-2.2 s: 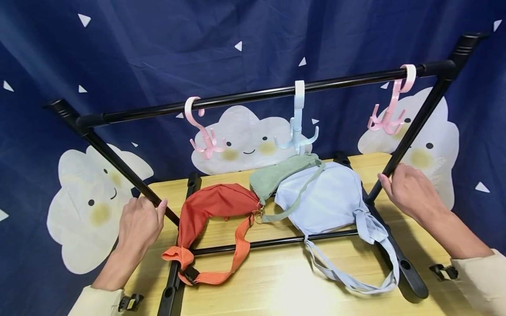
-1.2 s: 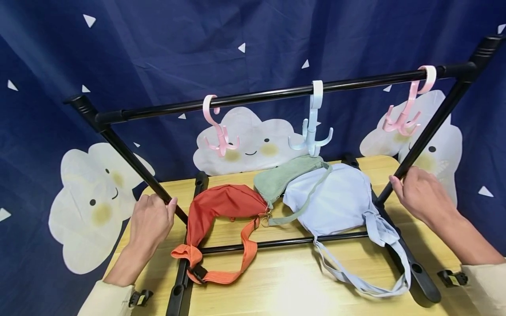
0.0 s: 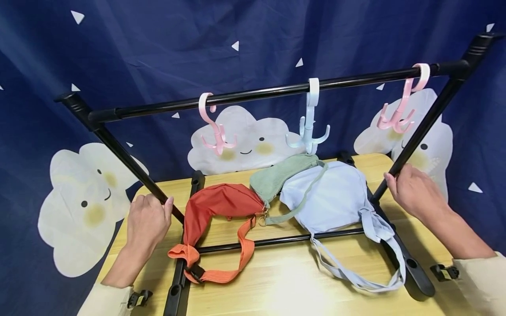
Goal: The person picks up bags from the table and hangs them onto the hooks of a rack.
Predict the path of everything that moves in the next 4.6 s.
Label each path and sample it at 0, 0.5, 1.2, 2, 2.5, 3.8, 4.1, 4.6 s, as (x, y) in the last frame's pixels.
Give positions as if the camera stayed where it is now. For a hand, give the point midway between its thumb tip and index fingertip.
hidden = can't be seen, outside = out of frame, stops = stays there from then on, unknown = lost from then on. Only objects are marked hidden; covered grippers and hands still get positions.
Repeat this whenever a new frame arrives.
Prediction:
left hand: (160, 206) (161, 207) (158, 208) (177, 228) (200, 242) (227, 269) (229, 274) (231, 279)
right hand: (397, 179) (399, 181) (395, 182) (334, 197) (302, 215) (262, 240) (255, 241) (244, 247)

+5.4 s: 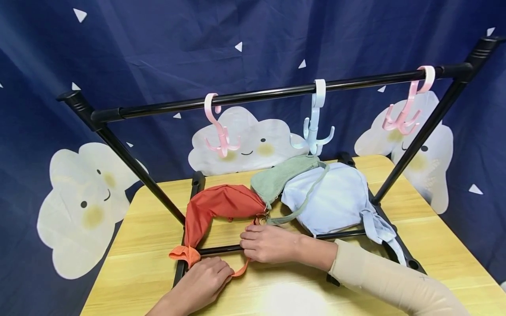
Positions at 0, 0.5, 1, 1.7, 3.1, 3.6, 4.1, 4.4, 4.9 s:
orange waist bag: (222, 202) (222, 202) (222, 202) (222, 202) (226, 225) (225, 223) (225, 218) (226, 211) (226, 205)
left hand: (230, 279) (229, 276) (222, 266) (209, 246) (206, 221) (201, 213) (198, 201) (199, 191) (194, 176)
right hand: (246, 256) (251, 255) (251, 250) (242, 233) (245, 206) (246, 197) (247, 180) (252, 168) (255, 147)

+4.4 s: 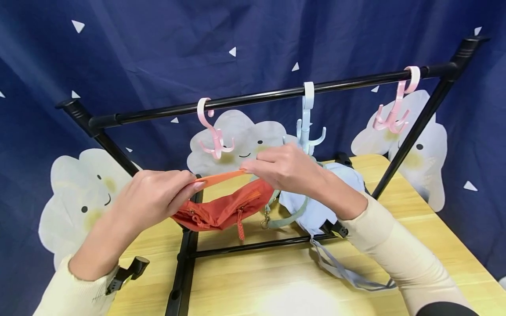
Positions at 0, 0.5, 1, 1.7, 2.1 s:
orange waist bag: (222, 212) (222, 206) (219, 199) stops
left hand: (193, 192) (188, 178) (184, 165) (187, 157) (188, 157)
right hand: (245, 170) (247, 149) (243, 134) (238, 121) (238, 122)

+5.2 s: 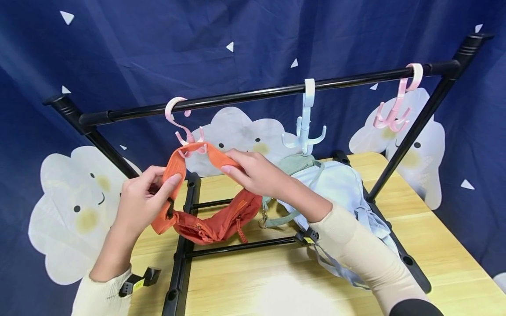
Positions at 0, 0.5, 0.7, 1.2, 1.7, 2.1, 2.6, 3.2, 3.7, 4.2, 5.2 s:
orange waist bag: (219, 225) (222, 225) (222, 225) (223, 225) (227, 223) (228, 224) (229, 223) (230, 218) stops
left hand: (173, 180) (176, 181) (176, 183) (175, 183) (178, 182) (178, 179) (174, 175) (168, 179) (176, 189) (194, 198) (230, 208)
right hand: (220, 167) (228, 174) (229, 176) (234, 176) (242, 173) (249, 174) (257, 180) (272, 185) (283, 191) (288, 194) (297, 195)

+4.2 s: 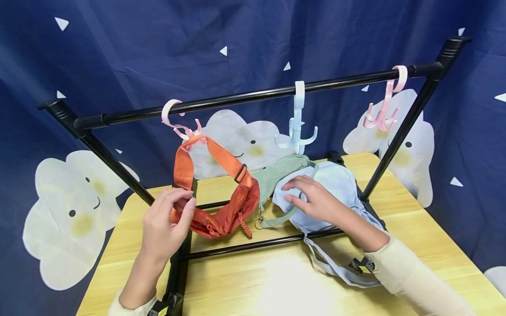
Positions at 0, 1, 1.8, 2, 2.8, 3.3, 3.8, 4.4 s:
left hand: (189, 199) (225, 208) (250, 211) (254, 211) (265, 212) (276, 214) (284, 216) (286, 211)
right hand: (283, 194) (292, 195) (298, 194) (300, 194) (301, 190) (301, 190) (300, 191) (296, 193)

